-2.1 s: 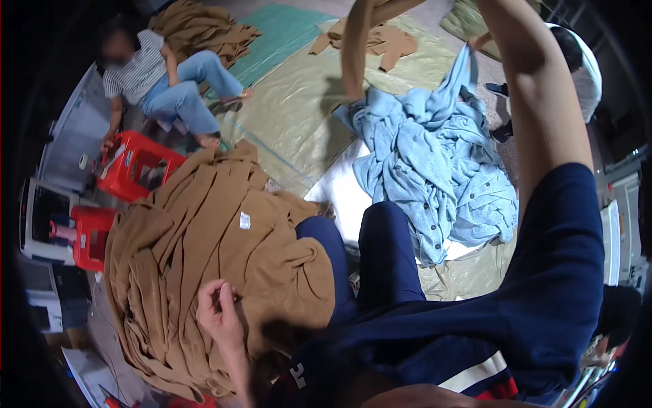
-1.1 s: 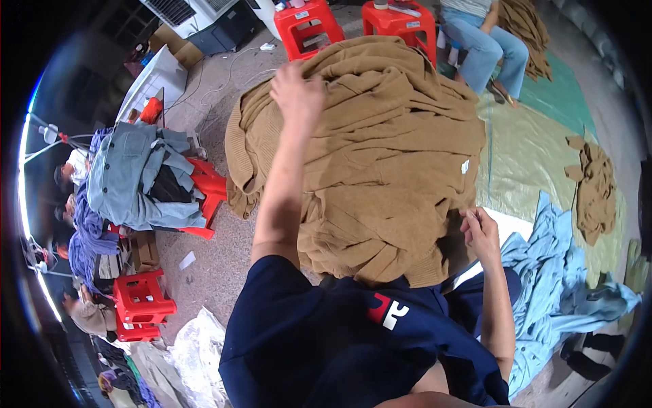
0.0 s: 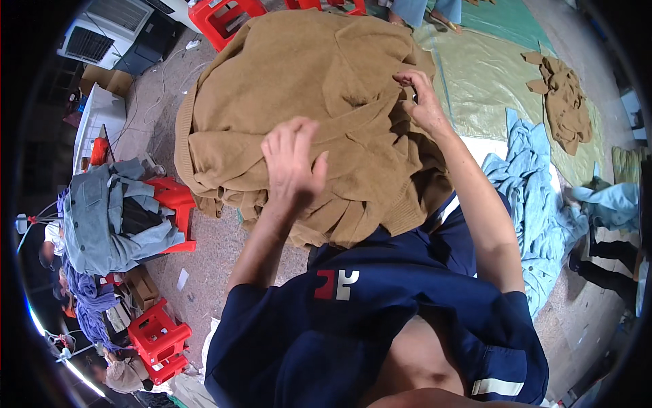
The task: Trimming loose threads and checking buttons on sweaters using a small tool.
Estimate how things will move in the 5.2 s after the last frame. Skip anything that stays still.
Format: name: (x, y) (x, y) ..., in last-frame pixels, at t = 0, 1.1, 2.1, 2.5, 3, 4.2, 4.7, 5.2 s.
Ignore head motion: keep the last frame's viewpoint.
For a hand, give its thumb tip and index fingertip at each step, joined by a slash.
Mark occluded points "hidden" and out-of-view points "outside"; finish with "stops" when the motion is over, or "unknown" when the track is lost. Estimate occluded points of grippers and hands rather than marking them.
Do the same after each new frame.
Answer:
brown buttoned cardigan: (301, 107) (436, 195) (350, 166) (378, 154) (386, 159) (365, 163) (407, 180) (478, 157)
small black thread snips: hidden hidden hidden (465, 227) (459, 237) (444, 165) hidden hidden
left hand: (325, 149)/(320, 136) (351, 143)/(371, 114) (241, 90)/(241, 78) (265, 13)/outside (243, 88)/(243, 69) (332, 147)/(326, 140) (276, 165)/(274, 158) (369, 17)/(383, 5)
right hand: (403, 102)/(396, 81) (583, 278)/(591, 276) (456, 241)/(462, 230) (458, 225)/(466, 218) (455, 240)/(465, 230) (429, 167)/(422, 158) (410, 156)/(409, 146) (579, 183)/(583, 165)

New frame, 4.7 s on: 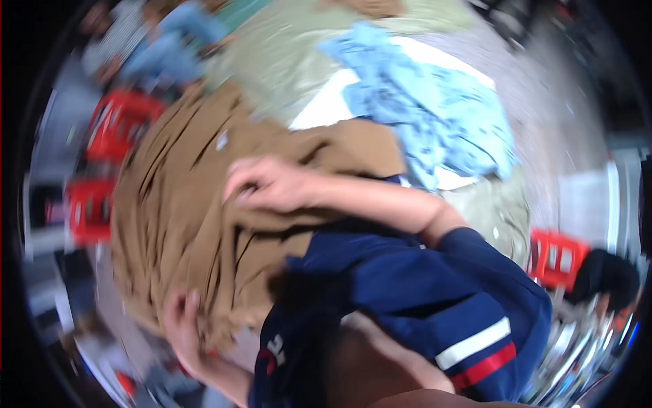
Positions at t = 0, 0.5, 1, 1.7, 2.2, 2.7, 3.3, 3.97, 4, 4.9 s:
brown buttoned cardigan: (270, 209) (251, 166) (252, 202) (269, 186) (276, 187) (280, 208) (277, 211) (267, 190) (269, 194) (255, 196)
small black thread snips: hidden hidden hidden (320, 227) (328, 207) (356, 176) (397, 135) (327, 245) (335, 249) (316, 234)
left hand: (194, 294)/(190, 290) (108, 189)/(112, 155) (208, 219)/(193, 208) (297, 237)/(285, 214) (292, 223)/(278, 213) (228, 236)/(224, 220) (233, 262)/(229, 256) (264, 223)/(262, 212) (262, 229)/(259, 218) (271, 227)/(256, 203)
right hand: (240, 204)/(230, 200) (317, 66)/(303, 45) (365, 209)/(359, 202) (296, 219)/(291, 211) (305, 202)/(308, 201) (349, 173)/(345, 166) (376, 130)/(373, 118) (295, 225)/(287, 223) (296, 228)/(291, 227) (276, 221)/(271, 219)

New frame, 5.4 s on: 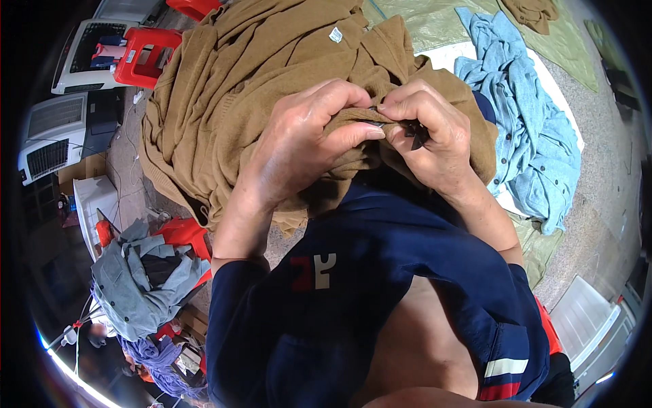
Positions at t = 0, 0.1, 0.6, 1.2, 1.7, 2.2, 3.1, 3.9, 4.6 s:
brown buttoned cardigan: (372, 107) (374, 112) (376, 111) (365, 112) (393, 123) (390, 132) (388, 133) (364, 128) (354, 125)
small black thread snips: (416, 134) (422, 136) (423, 131) hidden hidden (404, 117) (396, 117) (427, 133) (529, 106)
left hand: (373, 130)/(362, 104) (368, 134)/(358, 109) (372, 132)/(362, 114) (353, 122)/(359, 102) (371, 124)/(376, 115) (372, 123)/(375, 118) (368, 123)/(370, 115) (292, 120)/(275, 115) (301, 126)/(298, 119)
right hand: (388, 125)/(389, 111) (389, 124)/(395, 116) (392, 120)/(396, 114) (401, 128)/(382, 117) (436, 102)/(432, 67) (420, 128)/(407, 95) (411, 128)/(394, 99) (416, 149)/(422, 124) (501, 88)/(503, 77)

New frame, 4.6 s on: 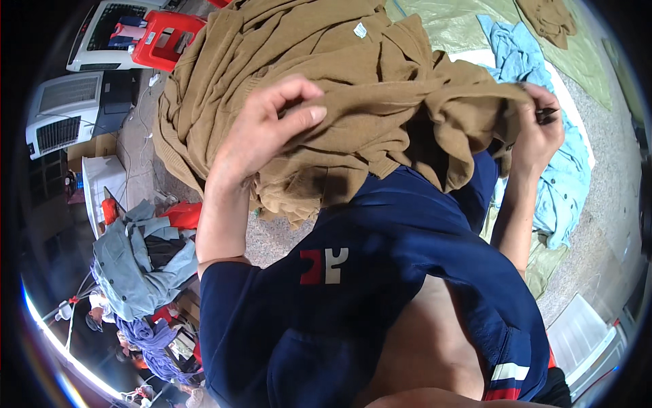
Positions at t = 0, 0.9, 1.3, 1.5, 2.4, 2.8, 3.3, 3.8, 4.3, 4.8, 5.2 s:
brown buttoned cardigan: (377, 117) (387, 107) (386, 108) (386, 112) (382, 116) (394, 116) (375, 119) (398, 108) (390, 106) (396, 121) (392, 121)
small black thread snips: (545, 115) (426, 135) (435, 129) (444, 132) (492, 129) (443, 184) (458, 135) (475, 190) (438, 144) (435, 125) (437, 120)
left hand: (324, 112)/(322, 106) (387, 128)/(387, 100) (385, 129)/(371, 116) (391, 131)/(375, 123) (286, 132)/(265, 127) (400, 106)/(399, 93) (254, 57)/(281, 34) (358, 64)/(363, 48) (405, 117)/(398, 87) (396, 125)/(396, 107) (389, 130)/(394, 112)
right hand: (519, 95)/(522, 85) (395, 121)/(402, 99) (405, 118)/(412, 114) (412, 117)/(419, 115) (471, 119)/(471, 107) (410, 137)/(424, 129) (449, 141)/(451, 131) (462, 129)/(465, 114) (409, 117)/(413, 104) (405, 127)/(415, 121) (402, 127)/(417, 114)

